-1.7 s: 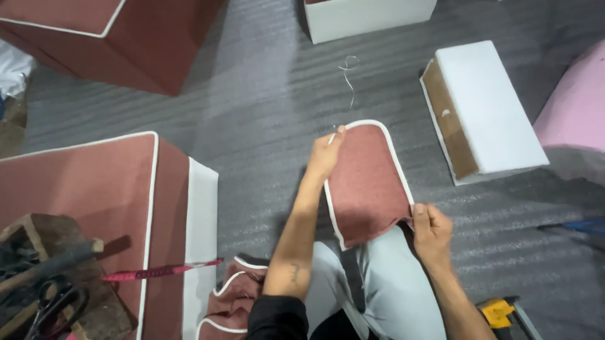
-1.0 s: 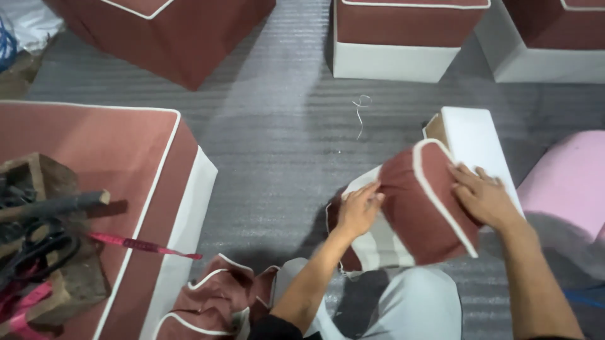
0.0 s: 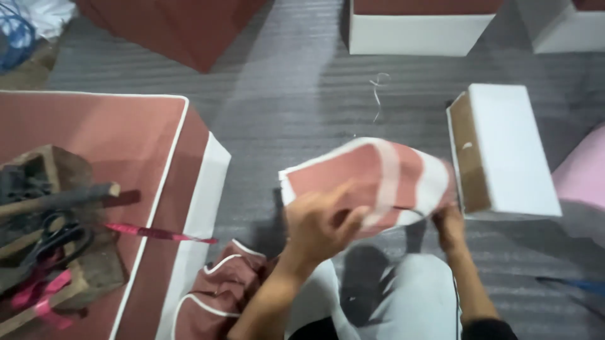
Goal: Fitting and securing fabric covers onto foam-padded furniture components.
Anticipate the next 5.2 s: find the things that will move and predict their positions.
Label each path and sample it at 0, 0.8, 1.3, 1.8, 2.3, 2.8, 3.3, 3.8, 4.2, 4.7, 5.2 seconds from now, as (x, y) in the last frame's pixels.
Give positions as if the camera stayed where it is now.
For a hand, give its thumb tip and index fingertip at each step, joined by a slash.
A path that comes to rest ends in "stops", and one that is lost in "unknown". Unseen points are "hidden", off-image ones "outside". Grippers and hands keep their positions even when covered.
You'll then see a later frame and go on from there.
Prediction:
padded armrest with red and white cover: (369, 189) (421, 176) (410, 194) (410, 197) (400, 191) (407, 191) (402, 198) (392, 195) (397, 207) (395, 206) (398, 201)
left hand: (358, 201)/(345, 172) (389, 211)/(380, 183) (376, 215)/(370, 204) (371, 202)/(370, 204) (366, 211)/(360, 203) (370, 183)/(369, 196) (388, 209)/(369, 221) (382, 228)/(362, 238) (364, 232)/(348, 236) (373, 146)/(377, 144) (402, 149)/(407, 142)
right hand: (454, 199)/(443, 198) (450, 209)/(460, 184) (455, 226)/(454, 219) (460, 208)/(446, 221) (452, 217)/(444, 228) (457, 216)/(446, 217) (450, 215)/(435, 222) (444, 240)/(437, 258) (459, 234)/(450, 253) (391, 145)/(398, 158) (421, 148)/(421, 164)

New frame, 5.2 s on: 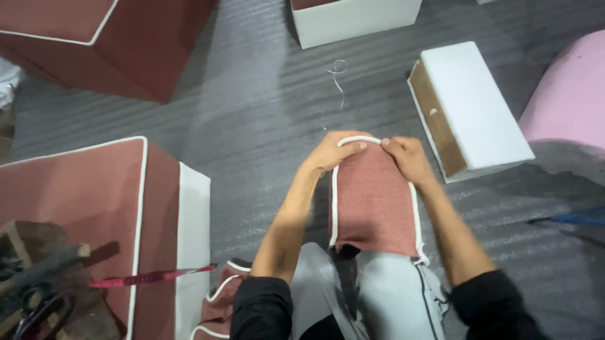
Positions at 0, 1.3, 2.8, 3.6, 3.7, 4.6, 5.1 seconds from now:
padded armrest with red and white cover: (374, 198) (381, 214) (361, 219) (342, 218) (339, 215) (351, 223) (348, 210)
left hand: (365, 147)/(369, 138) (373, 163)/(380, 155) (371, 282)/(375, 255) (373, 269)/(362, 250) (370, 266)/(360, 252) (371, 270)/(372, 266) (373, 263)/(368, 265)
right hand: (385, 140)/(390, 155) (399, 178)/(403, 198) (401, 265)/(409, 248) (377, 265)/(378, 244) (375, 263)/(379, 250) (330, 159)/(320, 152) (372, 184)/(370, 165)

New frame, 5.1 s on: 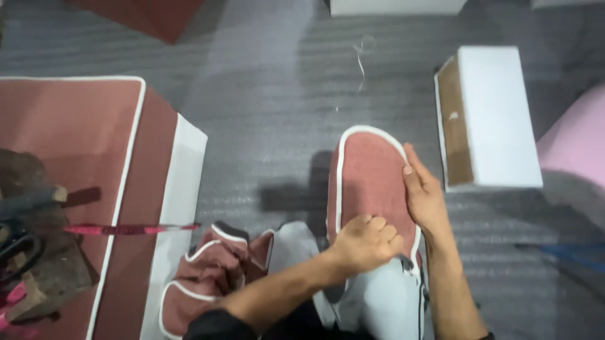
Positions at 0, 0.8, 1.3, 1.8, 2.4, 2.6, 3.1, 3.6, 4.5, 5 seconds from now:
padded armrest with red and white cover: (373, 189) (374, 198) (378, 184) (379, 182) (373, 180) (371, 175) (374, 171) (382, 182) (363, 219) (376, 307)
left hand: (389, 246)/(384, 247) (394, 258)/(390, 258) (359, 227)/(341, 216) (357, 221)/(360, 213) (375, 233)/(367, 211) (375, 229)/(367, 214) (368, 224)/(362, 224) (361, 228)/(355, 223) (308, 177)/(305, 166) (325, 298)/(319, 255)
right hand: (405, 168)/(406, 148) (402, 191)/(398, 172) (416, 181)/(418, 163) (391, 225)/(381, 211) (377, 236)/(378, 208) (379, 236)/(381, 211) (380, 228)/(385, 219) (336, 155)/(343, 147) (364, 191)/(371, 164) (422, 319)/(416, 274)

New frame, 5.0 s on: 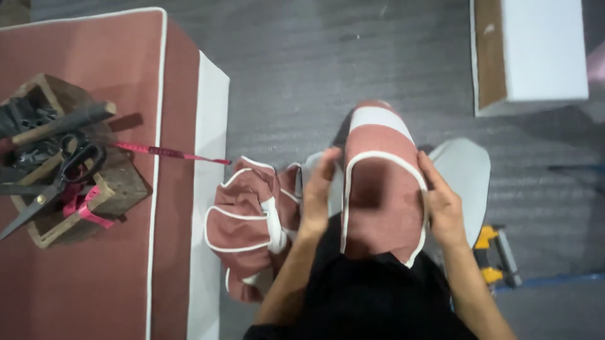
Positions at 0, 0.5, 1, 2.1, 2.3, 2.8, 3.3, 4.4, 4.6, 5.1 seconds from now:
padded armrest with red and white cover: (383, 184) (385, 182) (409, 123) (413, 106) (421, 114) (436, 111) (406, 91) (408, 91) (406, 90) (414, 99)
left hand: (336, 178)/(330, 149) (339, 172)/(350, 154) (341, 137)/(356, 101) (389, 100)/(352, 70) (399, 76)/(382, 48) (421, 81)/(411, 49) (419, 131)/(425, 118) (422, 148)/(417, 132) (410, 146)/(411, 140) (426, 149)/(428, 145)
right hand: (426, 185)/(421, 154) (428, 182)/(421, 153) (471, 156)/(447, 121) (430, 136)/(438, 128) (417, 163)/(423, 166) (484, 139)/(492, 118) (445, 120)/(440, 124) (437, 140)/(435, 131) (444, 146)/(442, 136) (451, 151)/(460, 136)

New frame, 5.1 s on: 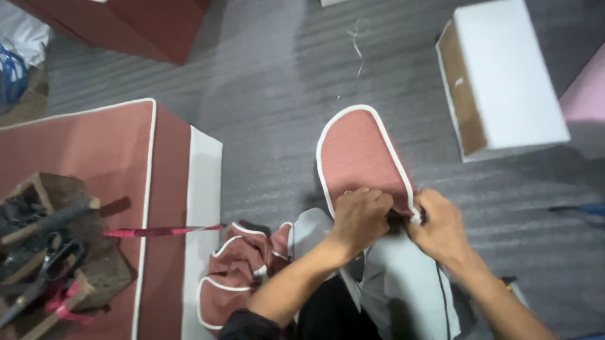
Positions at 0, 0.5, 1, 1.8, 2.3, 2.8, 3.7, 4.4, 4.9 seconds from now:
padded armrest with red and white cover: (365, 165) (380, 155) (371, 160) (373, 143) (369, 142) (369, 138) (377, 150) (384, 149) (392, 156)
left hand: (382, 215)/(382, 212) (402, 215)/(403, 213) (372, 213)/(337, 188) (375, 178)/(371, 171) (387, 192)/(373, 180) (383, 189)/(371, 189) (392, 161)/(382, 115) (402, 141)/(386, 95) (362, 209)/(367, 162)
right hand: (409, 214)/(414, 199) (388, 128)/(391, 99) (410, 222)/(426, 192) (378, 167)/(388, 164) (394, 188)/(390, 177) (397, 189)/(389, 183) (388, 194)/(384, 192) (388, 195)/(387, 197) (382, 209)/(385, 204)

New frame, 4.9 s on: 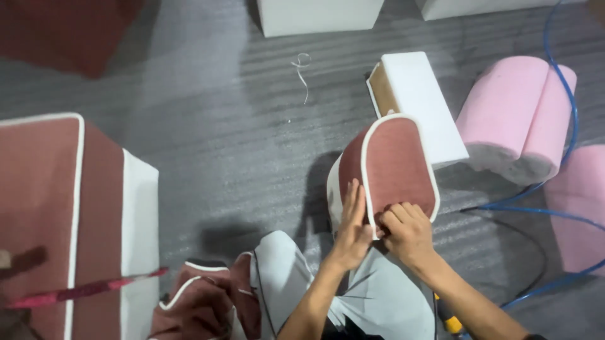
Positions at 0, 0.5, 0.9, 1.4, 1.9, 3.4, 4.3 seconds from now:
padded armrest with red and white cover: (386, 177) (405, 180) (354, 241) (378, 264) (342, 191) (345, 180) (389, 225)
left hand: (371, 229)/(359, 185) (386, 181)/(354, 159) (277, 225)/(298, 228) (344, 246)/(363, 245) (334, 232)/(327, 216) (337, 245)/(333, 240) (378, 233)/(370, 233)
right hand: (380, 228)/(385, 222) (429, 208)/(431, 194) (407, 231)/(392, 219) (428, 245)/(391, 236) (379, 247)/(373, 222) (372, 245)/(371, 234) (412, 184)/(413, 176)

